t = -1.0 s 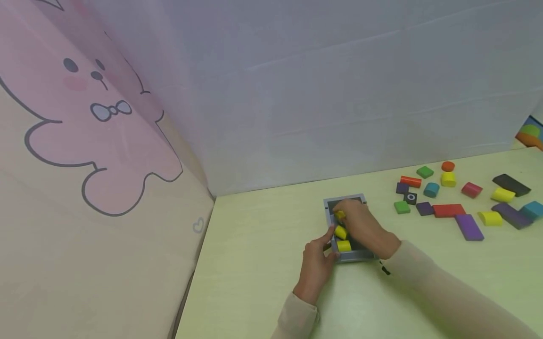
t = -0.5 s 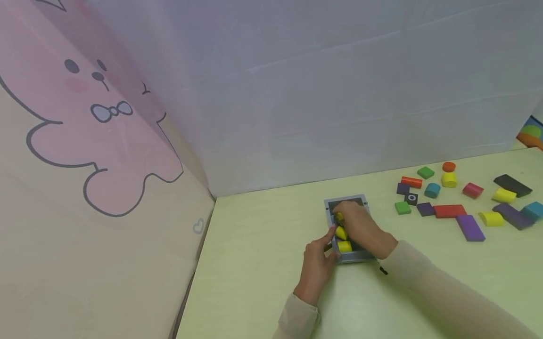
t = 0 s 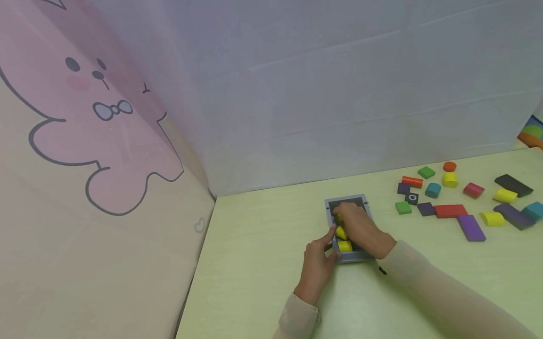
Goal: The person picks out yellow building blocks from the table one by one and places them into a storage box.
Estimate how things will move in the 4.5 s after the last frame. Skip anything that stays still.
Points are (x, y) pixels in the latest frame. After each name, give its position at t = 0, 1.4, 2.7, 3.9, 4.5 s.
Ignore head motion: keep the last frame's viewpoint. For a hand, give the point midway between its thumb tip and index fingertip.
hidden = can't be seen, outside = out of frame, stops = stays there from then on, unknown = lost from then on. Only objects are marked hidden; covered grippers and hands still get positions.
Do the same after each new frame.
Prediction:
right hand: (336, 219) (337, 217) (354, 207) (398, 202) (422, 201)

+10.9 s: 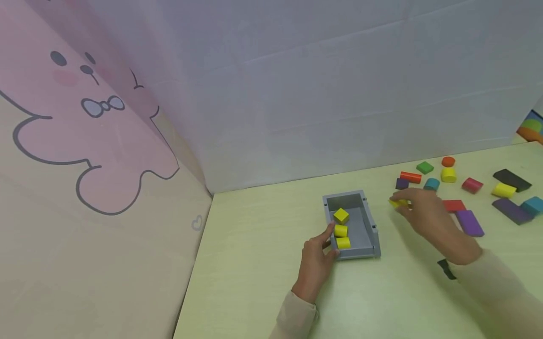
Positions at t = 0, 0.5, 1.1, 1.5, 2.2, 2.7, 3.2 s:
yellow rounded block: (398, 202) (384, 208) (370, 210) (359, 215) (353, 228) (352, 235) hidden
right hand: (392, 207) (378, 212) (365, 214) (356, 218) (349, 234) (352, 240) (350, 242)

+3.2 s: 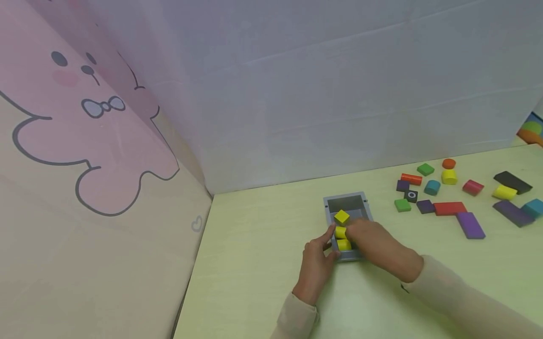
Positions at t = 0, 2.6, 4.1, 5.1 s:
right hand: (351, 244) (346, 239) (388, 196) (414, 185)

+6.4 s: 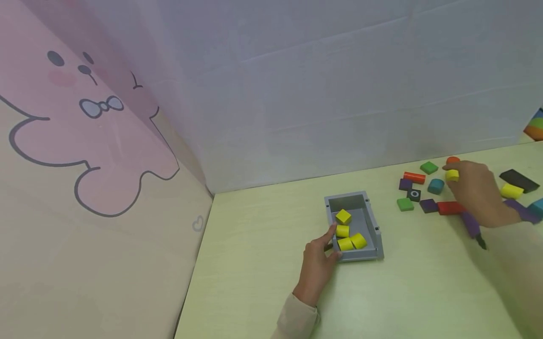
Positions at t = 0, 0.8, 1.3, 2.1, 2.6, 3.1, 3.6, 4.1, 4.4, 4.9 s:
short yellow rounded block: (452, 175) (452, 176) (453, 178) (451, 179) (451, 181) (453, 181) (448, 175) (433, 174) (421, 176) (397, 187)
right hand: (449, 175) (453, 178) (454, 181) (453, 181) (452, 181) (456, 180) (450, 178) (436, 176) (422, 178) (397, 189)

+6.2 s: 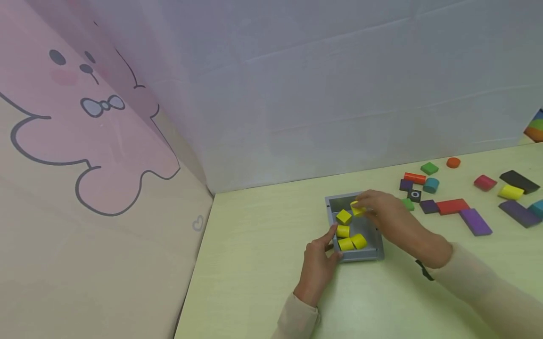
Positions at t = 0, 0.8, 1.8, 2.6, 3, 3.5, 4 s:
short yellow rounded block: (358, 208) (355, 221) (352, 230) hidden hidden hidden hidden
right hand: (358, 214) (354, 226) (354, 232) (351, 233) (350, 233) (351, 234) (352, 227)

